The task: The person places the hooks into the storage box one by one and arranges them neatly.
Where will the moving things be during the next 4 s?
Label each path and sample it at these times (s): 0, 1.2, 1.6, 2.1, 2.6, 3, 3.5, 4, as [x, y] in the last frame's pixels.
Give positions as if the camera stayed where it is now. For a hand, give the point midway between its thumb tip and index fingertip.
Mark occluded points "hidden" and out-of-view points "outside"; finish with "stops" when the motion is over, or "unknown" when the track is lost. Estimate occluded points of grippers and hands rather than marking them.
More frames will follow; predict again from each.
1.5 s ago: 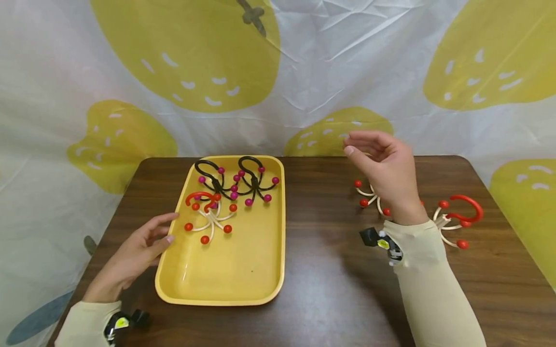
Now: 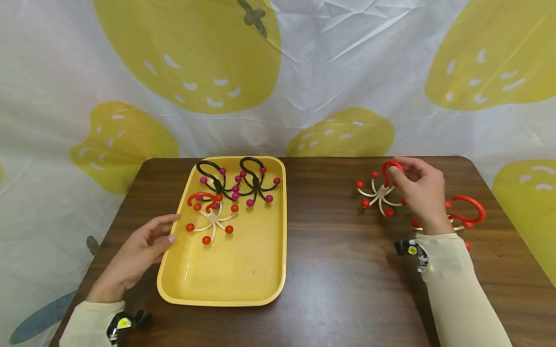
white multi-prong hanger with red hook and red ball tips: [381, 192] [384, 190] [379, 186] [362, 188] [336, 188] [310, 189] [286, 191] [267, 198]
right hand: [388, 164] [391, 160] [387, 155] [368, 154] [342, 154] [312, 156] [284, 162] [261, 170]

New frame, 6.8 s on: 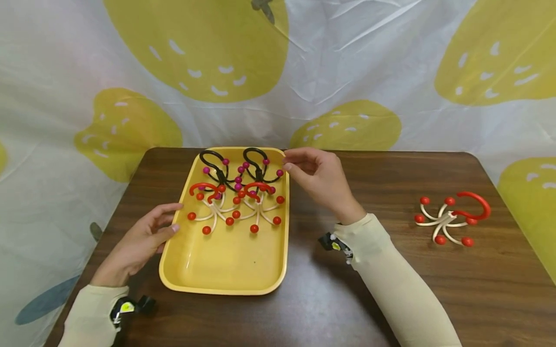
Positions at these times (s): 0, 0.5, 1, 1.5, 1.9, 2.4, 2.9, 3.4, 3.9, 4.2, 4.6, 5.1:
white multi-prong hanger with red hook and red ball tips: [448, 217] [448, 217] [448, 217] [448, 217] [448, 217] [448, 217] [448, 217] [445, 213] [445, 216] [445, 213] [437, 210] [424, 204]
right hand: [287, 163] [315, 158] [350, 154] [385, 163] [421, 174] [471, 189] [488, 197] [470, 200] [471, 196] [469, 194] [461, 188] [444, 181]

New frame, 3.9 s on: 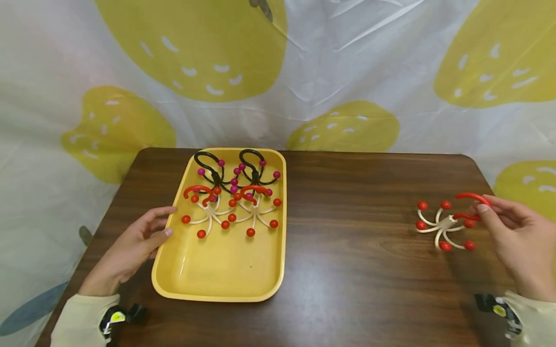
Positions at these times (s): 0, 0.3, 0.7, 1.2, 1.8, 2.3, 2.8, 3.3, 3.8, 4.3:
white multi-prong hanger with red hook and red ball tips: [448, 222] [449, 219] [441, 216] [430, 211] [398, 206] [374, 205] [343, 204] [309, 205] [274, 211] [243, 219]
right hand: [469, 199] [468, 197] [460, 191] [444, 184] [411, 176] [388, 173] [352, 170] [315, 171] [275, 179] [238, 189]

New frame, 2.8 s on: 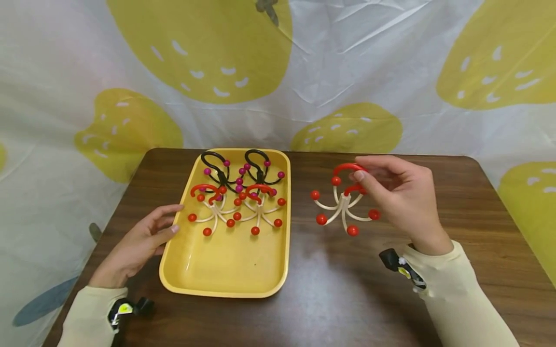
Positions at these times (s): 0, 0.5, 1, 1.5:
white multi-prong hanger with red hook and red ball tips: [345, 200] [313, 201] [280, 207] [249, 216]
right hand: [355, 170] [318, 171] [280, 178] [243, 188]

